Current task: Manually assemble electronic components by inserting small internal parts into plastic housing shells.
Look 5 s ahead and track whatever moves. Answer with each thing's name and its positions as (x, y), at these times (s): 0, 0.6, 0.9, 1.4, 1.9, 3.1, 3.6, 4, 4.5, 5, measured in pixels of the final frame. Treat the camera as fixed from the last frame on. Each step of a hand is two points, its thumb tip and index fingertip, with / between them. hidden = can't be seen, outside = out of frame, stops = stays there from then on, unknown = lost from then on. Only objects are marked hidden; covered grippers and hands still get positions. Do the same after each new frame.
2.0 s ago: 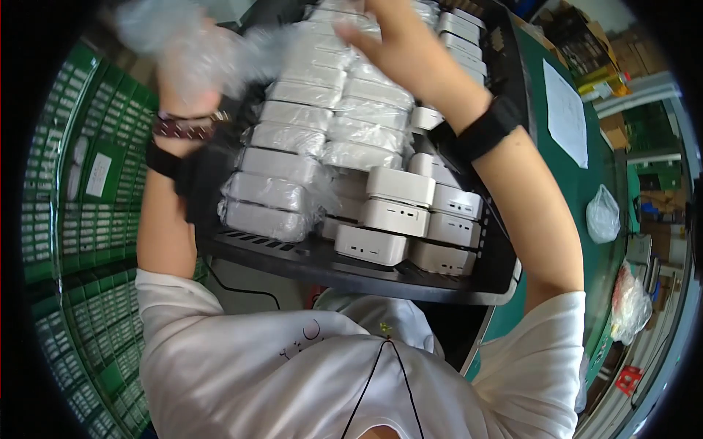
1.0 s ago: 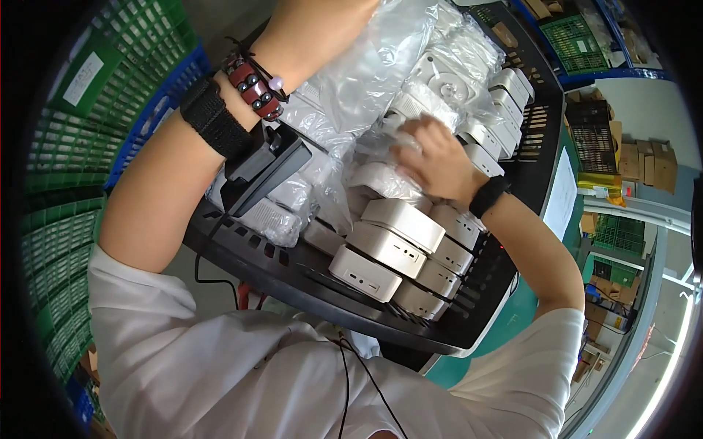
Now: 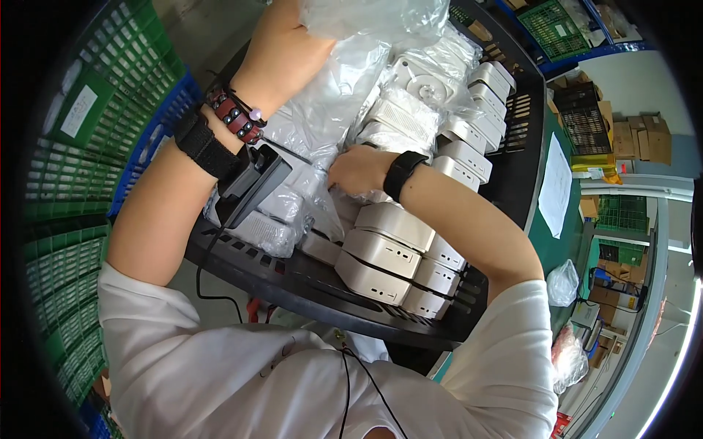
bunch of clear plastic wrappers: (368, 38) (392, 37) (392, 41) (397, 41) (393, 82) (283, 32) (295, 46) (303, 41) (362, 73) (322, 28)
left hand: (379, 15)/outside (377, 36)/outside (378, 40)/(389, 14) (366, 47)/(383, 20) (357, 67)/(382, 29) (249, 27)/outside (239, 55)/(241, 13) (296, 45)/(308, 4) (348, 69)/(366, 39) (321, 16)/(330, 7)
right hand: (344, 183)/(341, 180) (364, 191)/(363, 169) (355, 187)/(354, 173) (414, 186)/(415, 180) (515, 109)/(505, 90) (381, 125)/(380, 103) (389, 128)/(375, 113) (386, 116)/(385, 118) (507, 65)/(494, 67) outside

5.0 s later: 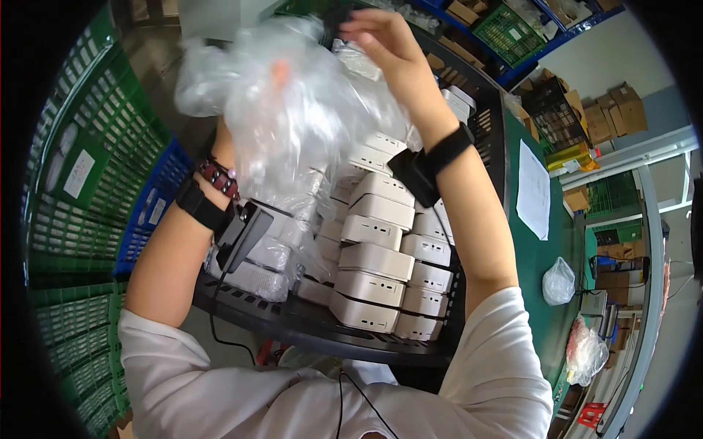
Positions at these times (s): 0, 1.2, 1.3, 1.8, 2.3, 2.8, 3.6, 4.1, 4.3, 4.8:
bunch of clear plastic wrappers: (283, 97) (270, 88) (279, 90) (271, 74) (272, 88) (265, 95) (293, 115) (353, 219) (437, 225) (493, 244)
left hand: (280, 86)/(287, 76) (274, 85)/(266, 54) (292, 88)/(284, 55) (271, 64)/(267, 63) (251, 106)/(262, 74) (253, 118)/(265, 80) (297, 95)/(293, 55) (378, 204)/(388, 162) (415, 210)/(428, 168) (485, 244)/(511, 216)
right hand: (358, 49)/(346, 41) (409, 97)/(410, 94) (428, 68)/(430, 66) (379, 73)/(377, 69) (375, 107)/(378, 101) (410, 59)/(415, 51) (505, 55)/(495, 55) (444, 272)/(498, 187) (480, 265)/(517, 168) (501, 242)/(487, 208)

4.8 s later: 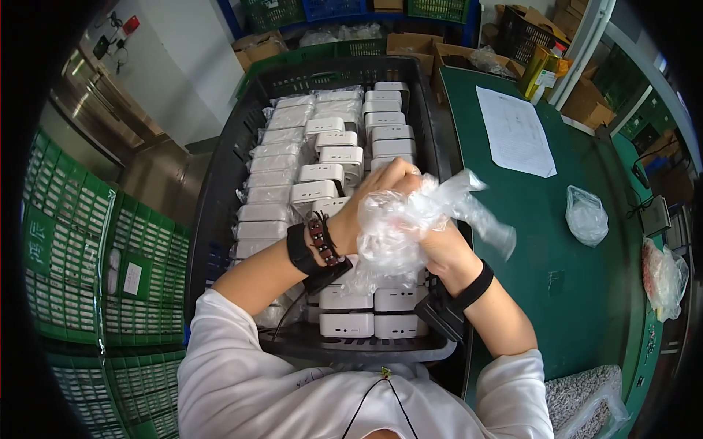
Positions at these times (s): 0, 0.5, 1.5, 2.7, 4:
bunch of clear plastic wrappers: (412, 219) (532, 210) (516, 215) (514, 211) (582, 321)
left hand: (416, 222)/(424, 180) (331, 125)/(334, 116) (323, 113)/(319, 121) (305, 104)/(309, 90) (575, 294)/(586, 281)
right hand: (396, 217)/(385, 189) (534, 197)/(526, 183) (528, 214)/(515, 194) (521, 211)/(515, 196) (570, 287)/(596, 253)

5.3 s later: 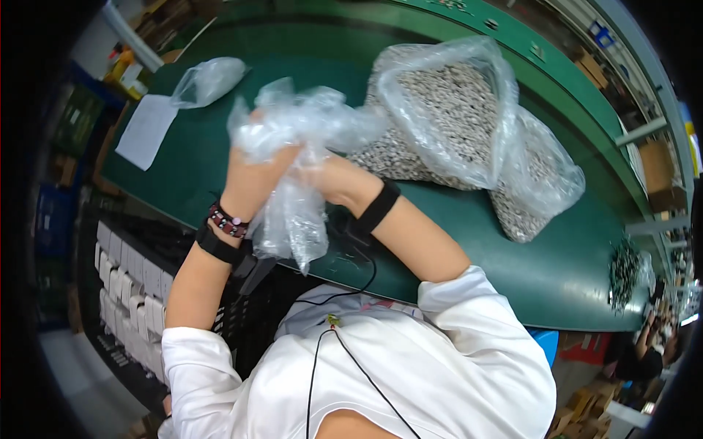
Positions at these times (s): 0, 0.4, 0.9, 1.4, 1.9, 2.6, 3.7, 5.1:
bunch of clear plastic wrappers: (294, 148) (285, 144) (314, 137) (253, 111) hidden hidden hidden hidden
small clear plastic bag: (209, 82) (209, 82) (209, 82) (200, 113) (261, 89) (270, 59) (292, 152) (163, 102)
left hand: (302, 150)/(287, 115) (278, 150)/(271, 123) (258, 114)/(268, 84) (234, 73)/(241, 70) (266, 140)/(268, 131) (248, 112)/(240, 97) (254, 139)/(256, 134) (192, 282)/(175, 274)
right hand: (279, 163)/(265, 145) (321, 136)/(274, 150) (299, 138)/(296, 117) (254, 111)/(242, 102) (280, 123)/(275, 113) (291, 87)/(278, 86) (271, 206)/(265, 174) (220, 285)/(211, 283)

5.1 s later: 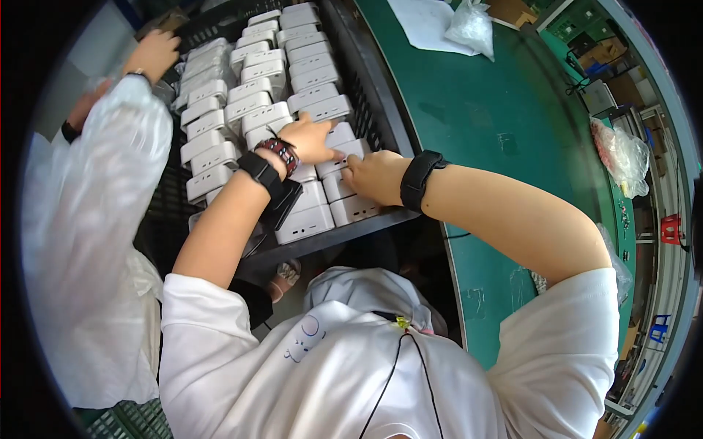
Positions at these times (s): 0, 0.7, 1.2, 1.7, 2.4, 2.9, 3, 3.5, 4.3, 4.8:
white plastic housing shell: (338, 135) (328, 133) (327, 127) (289, 112) (308, 46) (543, 324) (526, 335) (513, 303) (514, 274) (514, 274)
white plastic housing shell: (344, 156) (344, 156) (333, 152) (318, 120) (381, 63) (542, 346) (523, 355) (522, 354) (531, 345) (523, 322)
white plastic housing shell: (338, 184) (340, 178) (335, 180) (329, 146) (412, 113) (544, 367) (532, 375) stops
white plastic housing shell: (355, 209) (351, 205) (346, 208) (353, 177) (472, 144) (539, 383) (523, 391) (521, 389) (519, 405) (519, 405)
left hand: (342, 154)/(326, 126) (354, 109)/(335, 121) (335, 130)/(316, 116) (282, 97)/(290, 111) (340, 74)/(319, 20) (538, 335)/(547, 309) (522, 347)/(532, 324) (519, 292)/(519, 268) (491, 357)/(522, 359) (475, 327)/(502, 329)
right hand: (369, 192)/(355, 177) (364, 202)/(325, 174) (352, 192)/(320, 188) (374, 168)/(357, 137) (522, 108)/(514, 71) (551, 380)/(554, 361) (532, 385)/(533, 369) (516, 396)/(532, 393) (504, 380)/(524, 373) (489, 374)/(522, 366)

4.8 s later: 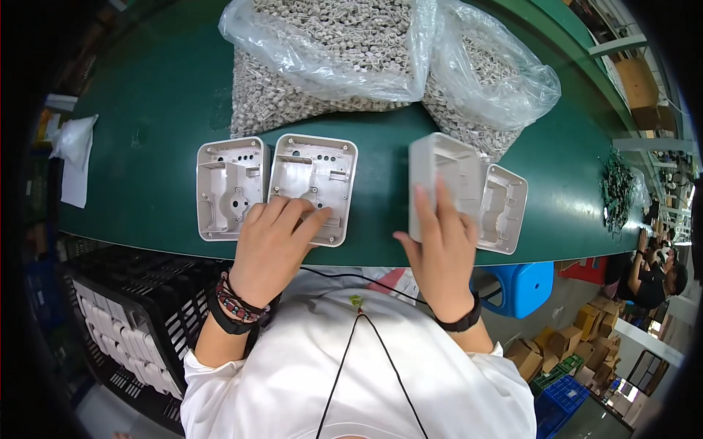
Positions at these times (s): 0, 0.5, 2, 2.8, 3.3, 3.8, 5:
white plastic housing shell: (232, 189) (230, 190) (289, 182) stops
white plastic housing shell: (313, 189) (322, 208) stops
white plastic housing shell: (447, 184) (427, 192) stops
white plastic housing shell: (502, 210) (496, 206) (488, 205) stops
white plastic housing shell: hidden hidden hidden hidden hidden (81, 314) (120, 176)
white plastic housing shell: hidden hidden hidden (189, 166) (189, 166) (189, 166) (202, 176)
left hand: (309, 246)/(330, 209) (218, 203)/(184, 181) (129, 298)/(98, 288) (134, 288)/(112, 280) (129, 171)/(139, 156) (75, 297)/(65, 288) (93, 171)/(92, 156)
right hand: (409, 238)/(420, 191) (490, 218)/(510, 200) (387, 238)/(385, 209) (396, 219)/(393, 204) (381, 229)/(376, 213) (378, 234)/(367, 220) (214, 234)/(206, 211)

